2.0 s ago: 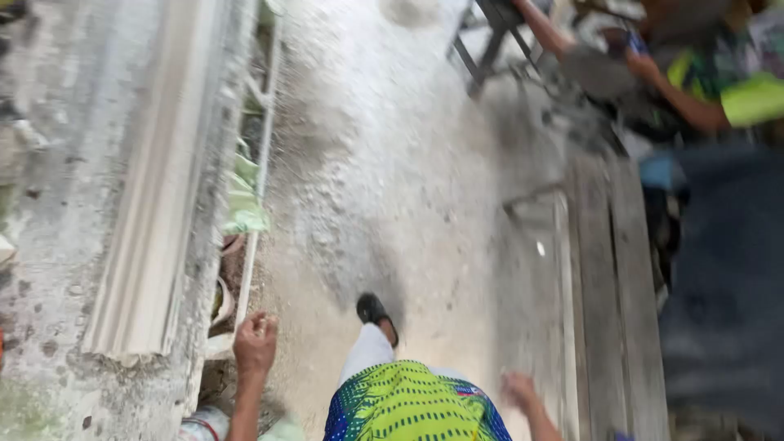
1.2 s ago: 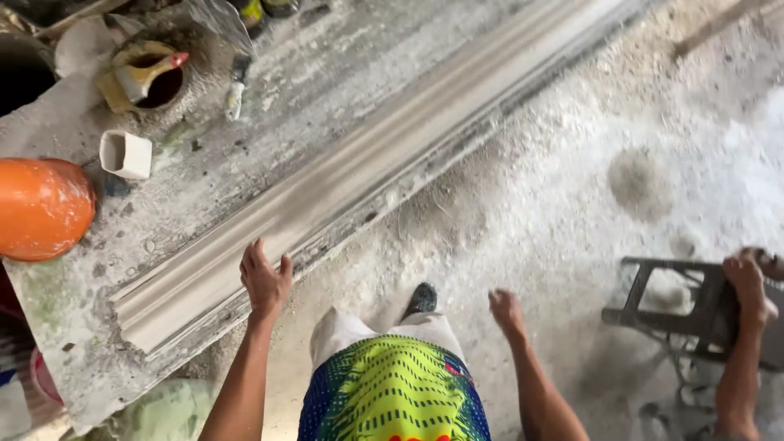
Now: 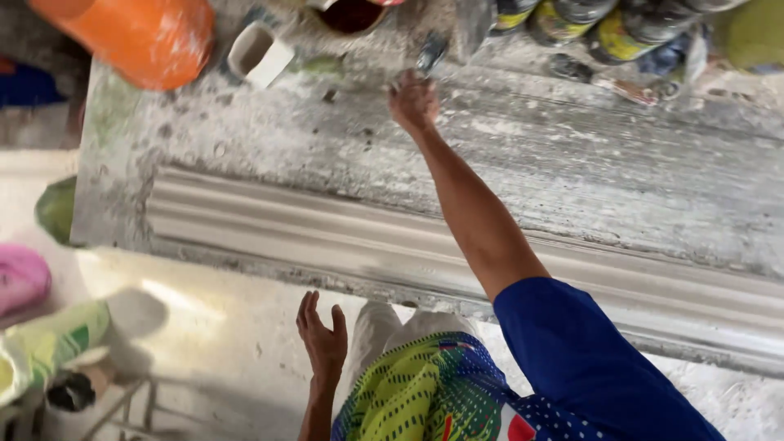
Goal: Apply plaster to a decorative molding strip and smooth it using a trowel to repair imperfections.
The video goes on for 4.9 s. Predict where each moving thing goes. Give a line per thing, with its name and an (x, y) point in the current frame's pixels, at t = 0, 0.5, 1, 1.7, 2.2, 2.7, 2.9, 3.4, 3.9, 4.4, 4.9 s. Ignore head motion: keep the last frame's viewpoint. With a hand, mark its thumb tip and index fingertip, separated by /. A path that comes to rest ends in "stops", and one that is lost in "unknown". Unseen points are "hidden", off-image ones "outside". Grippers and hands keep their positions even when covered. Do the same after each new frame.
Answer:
small metal putty knife: (423, 69) (302, 288) (205, 278) (171, 259) (210, 277) (231, 282) (186, 263) (239, 282) (167, 287) (212, 278) (260, 290)
left hand: (338, 308)/(316, 292) (266, 288)/(243, 279) (223, 274)/(205, 258) (208, 278)/(194, 251) (237, 291)/(230, 265) (264, 308)/(249, 276) (220, 280)/(199, 256) (206, 282)/(209, 265) (161, 255)/(166, 228) (190, 257)/(204, 220) (191, 257)/(206, 218)
right hand: (392, 92)/(404, 81) (319, 292)/(319, 280) (224, 277)/(234, 271) (192, 263)/(202, 255) (233, 279)/(244, 269) (248, 287)/(254, 271) (205, 267)/(222, 265) (259, 290)/(264, 282) (167, 303)/(192, 288) (205, 276)/(232, 275) (248, 286)/(271, 282)

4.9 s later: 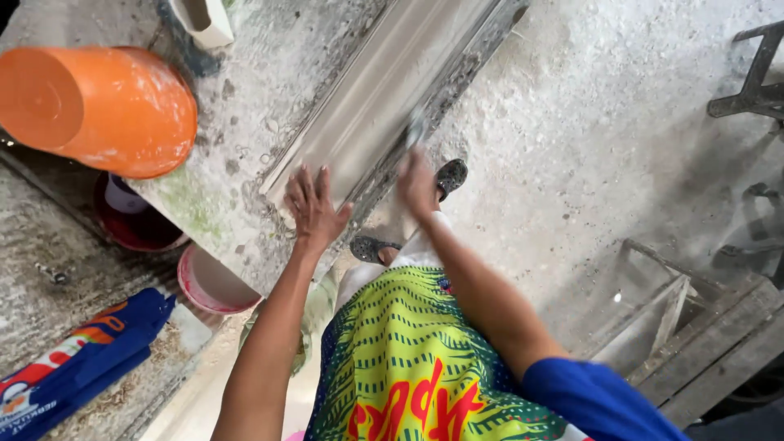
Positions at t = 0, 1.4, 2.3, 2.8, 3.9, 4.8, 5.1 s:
small metal putty knife: (415, 140) (507, 16) outside outside outside outside outside
left hand: (350, 204)/(320, 163) (472, 26)/outside outside outside outside outside outside
right hand: (406, 161)/(413, 146) (500, 35)/(516, 10) outside outside outside outside outside

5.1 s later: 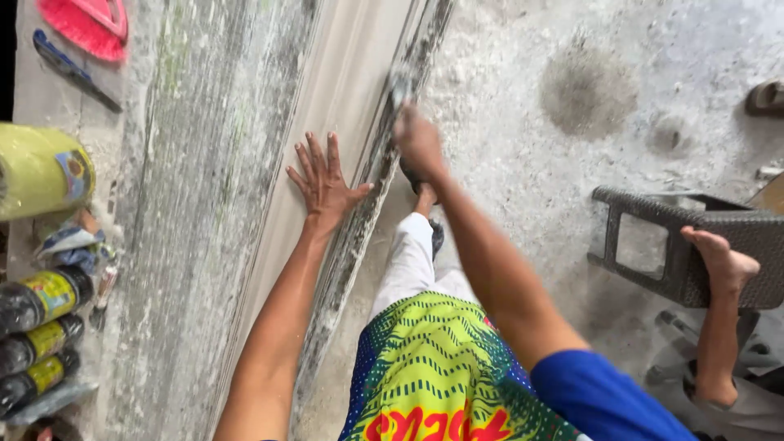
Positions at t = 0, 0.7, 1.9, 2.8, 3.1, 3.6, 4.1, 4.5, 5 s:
small metal putty knife: (402, 103) outside outside outside outside outside outside outside outside
left hand: (371, 191)/(329, 137) (400, 113)/(355, 42) (428, 11)/outside (432, 11)/outside (427, 22)/outside (424, 30)/outside outside (437, 0)/outside outside
right hand: (401, 124)/(405, 104) outside outside outside outside outside outside outside outside

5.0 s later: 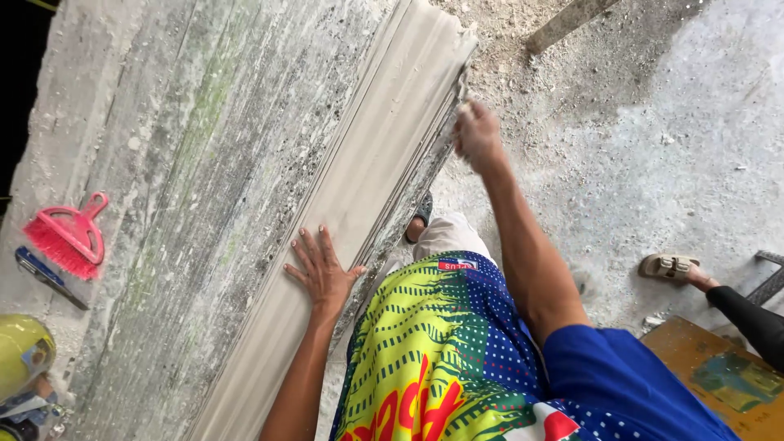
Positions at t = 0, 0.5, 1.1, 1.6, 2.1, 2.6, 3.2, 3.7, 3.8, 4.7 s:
small metal putty knife: (463, 102) (472, 116) (476, 139) (486, 149) (508, 145) (479, 130) (509, 76) (500, 126) (521, 100) (533, 72)
right hand: (462, 108)/(456, 107) (469, 107)/(469, 114) (481, 140)/(472, 147) (493, 141)/(481, 146) (517, 144)/(504, 149) (486, 127)/(476, 136) (511, 77)/(508, 74) (511, 138)/(505, 132) (523, 120)/(519, 113) (539, 87)/(536, 91)

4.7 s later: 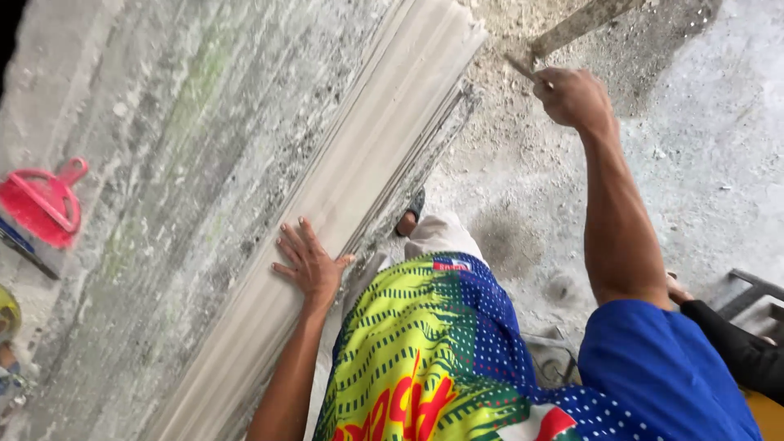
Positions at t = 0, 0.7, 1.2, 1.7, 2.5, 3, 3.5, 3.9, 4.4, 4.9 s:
small metal putty knife: (534, 76) (523, 123) (426, 219) (379, 263) (405, 168) (466, 98) (362, 247) (474, 73) (376, 201) (405, 159)
left hand: (354, 260)/(299, 219) (353, 262)/(298, 223) (355, 260)/(305, 224) (323, 310)/(297, 295) (368, 259)/(349, 257) (370, 252)/(354, 254) (370, 267)/(350, 272) (363, 256)/(343, 260) (363, 266)/(341, 269) (363, 273)/(345, 279)
right hand: (539, 92)/(536, 96) (519, 119)/(518, 121) (424, 214)/(426, 198) (366, 269)/(364, 258) (419, 169)/(401, 160) (482, 88)/(484, 80) (377, 260)/(356, 240) (486, 74)/(487, 67) (388, 209)/(386, 207) (419, 164)/(400, 158)

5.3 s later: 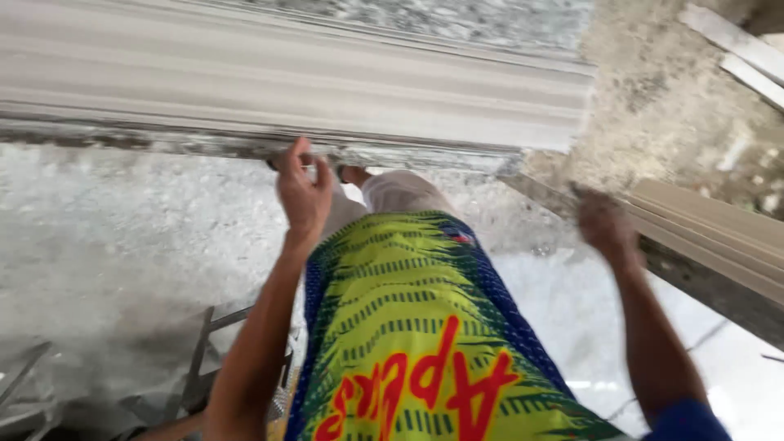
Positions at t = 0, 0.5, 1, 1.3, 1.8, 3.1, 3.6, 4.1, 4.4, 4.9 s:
small metal putty knife: (583, 198) (531, 177) (541, 181) (518, 192) (515, 189) (504, 187) (511, 195) (521, 192) (530, 212) (524, 192)
left hand: (318, 162)/(300, 144) (335, 164)/(323, 140) (340, 172)/(330, 149) (357, 165)/(348, 139) (376, 172)/(370, 145) (397, 183)/(400, 154) (410, 183)/(413, 154) (401, 185)/(404, 156) (396, 184)/(397, 156) (396, 187)/(394, 160)
right hand: (584, 211)/(587, 205) (536, 179)/(536, 176) (548, 178)/(541, 185) (529, 170)/(519, 174) (520, 173)/(510, 176) (514, 174)/(501, 174) (513, 190)/(508, 190) (522, 183)/(521, 182) (545, 193)/(533, 195) (517, 180)/(512, 197)

